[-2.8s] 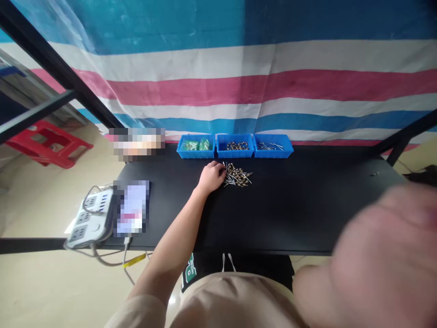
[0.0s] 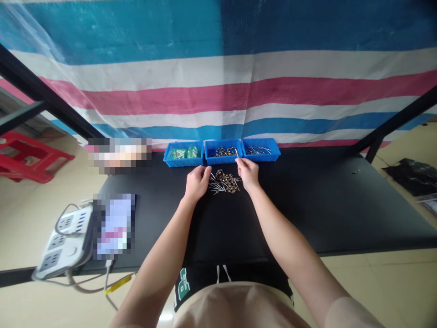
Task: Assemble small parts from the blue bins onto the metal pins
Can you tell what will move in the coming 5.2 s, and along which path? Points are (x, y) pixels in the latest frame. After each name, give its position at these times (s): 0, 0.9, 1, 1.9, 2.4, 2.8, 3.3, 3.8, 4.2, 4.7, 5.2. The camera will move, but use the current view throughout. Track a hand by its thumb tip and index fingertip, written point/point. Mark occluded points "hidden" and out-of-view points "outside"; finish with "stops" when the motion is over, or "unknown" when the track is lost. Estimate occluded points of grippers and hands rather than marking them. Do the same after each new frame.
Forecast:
left hand: (209, 167)/(207, 178) (211, 169)/(210, 170) (210, 170)/(210, 169) (214, 178)/(214, 175) (215, 177)/(215, 176) (217, 176)/(216, 170) (221, 177)/(222, 176) (220, 176)/(219, 175) (218, 175)/(216, 176) (216, 174)/(213, 168) (211, 172)/(209, 168)
right hand: (236, 158)/(235, 163) (246, 153)/(243, 154) (240, 156)/(238, 158) (221, 177)/(222, 175) (222, 176)/(225, 178) (220, 173)/(225, 176) (221, 170)/(224, 178) (223, 169)/(221, 177) (219, 174)/(216, 174) (219, 173)/(212, 172) (221, 155)/(219, 149)

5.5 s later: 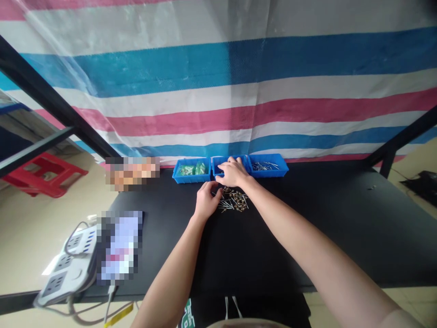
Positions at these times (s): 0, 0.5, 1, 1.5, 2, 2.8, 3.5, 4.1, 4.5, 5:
left hand: (220, 189)/(219, 186) (221, 190)/(220, 187) (219, 189)/(219, 185) (222, 193)/(222, 188) (222, 192)/(221, 187) (227, 194)/(230, 190) (225, 193)/(227, 190) (223, 190)/(225, 189) (224, 190)/(224, 186) (219, 188)/(220, 184)
right hand: (216, 176)/(218, 170) (218, 176)/(220, 168) (231, 193)/(232, 196) (232, 194)/(232, 190) (230, 194)/(230, 193) (231, 190)/(229, 194) (230, 191)/(227, 192) (227, 193)/(221, 189) (226, 193)/(220, 186) (225, 177)/(224, 160)

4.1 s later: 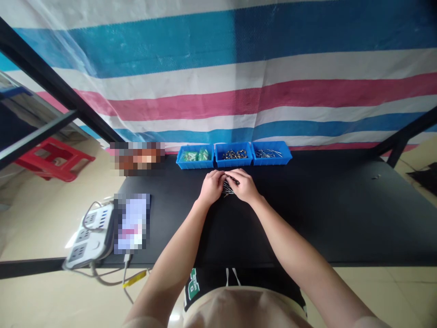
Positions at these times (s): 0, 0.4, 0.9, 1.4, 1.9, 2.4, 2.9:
right hand: (229, 178)/(223, 174) (228, 178)/(222, 172) (227, 163)/(226, 146) (217, 162)/(217, 155) (223, 162)/(222, 158) (232, 178)/(232, 175) (232, 179)/(233, 176)

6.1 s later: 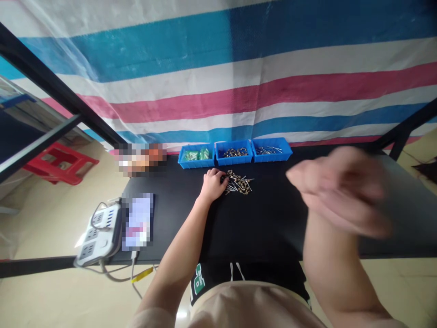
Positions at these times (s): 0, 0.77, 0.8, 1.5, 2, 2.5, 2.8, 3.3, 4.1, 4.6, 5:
left hand: (227, 178)/(226, 175) (224, 175)/(226, 172) (224, 175)/(226, 172) (226, 178)/(230, 174) (229, 180)/(231, 176) (231, 179)/(232, 174) (235, 179)/(234, 175) (232, 176)/(234, 175) (227, 173)/(225, 170) (224, 173)/(223, 166) (225, 173)/(224, 166)

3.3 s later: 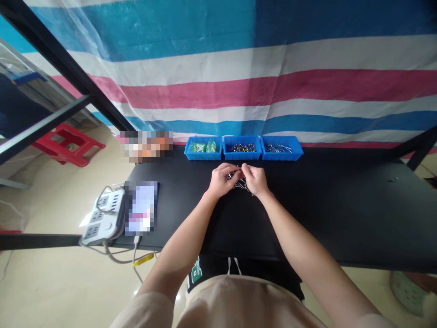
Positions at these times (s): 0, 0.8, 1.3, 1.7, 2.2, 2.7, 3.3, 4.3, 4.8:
left hand: (239, 172)/(240, 171) (234, 168)/(231, 165) (231, 167)/(230, 160) (231, 167)/(230, 160) (232, 168)/(232, 163) (234, 172)/(236, 168) (238, 174)/(243, 168) (232, 168)/(232, 167) (232, 167)/(230, 163)
right hand: (241, 165)/(239, 175) (243, 146)/(241, 151) (235, 140)/(235, 143) (238, 150)/(235, 154) (237, 175)/(238, 168) (239, 174)/(239, 174) (241, 170)/(240, 175) (234, 178)/(229, 168) (238, 169)/(238, 152)

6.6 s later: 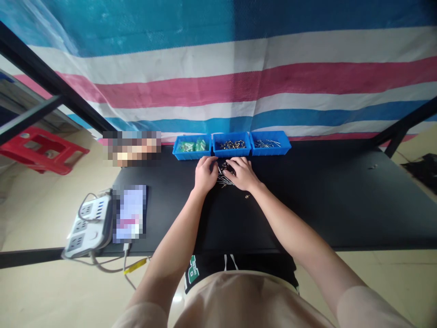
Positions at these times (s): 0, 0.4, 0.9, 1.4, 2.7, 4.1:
left hand: (215, 162)/(219, 159) (219, 164)/(219, 162) (229, 170)/(231, 163) (236, 175)/(234, 162) (250, 190)/(241, 186) (218, 168)/(219, 166)
right hand: (223, 172)/(225, 161) (230, 203)/(227, 162) (221, 186)/(224, 165) (229, 169)/(228, 170) (245, 149)/(228, 164) (230, 170)/(229, 168)

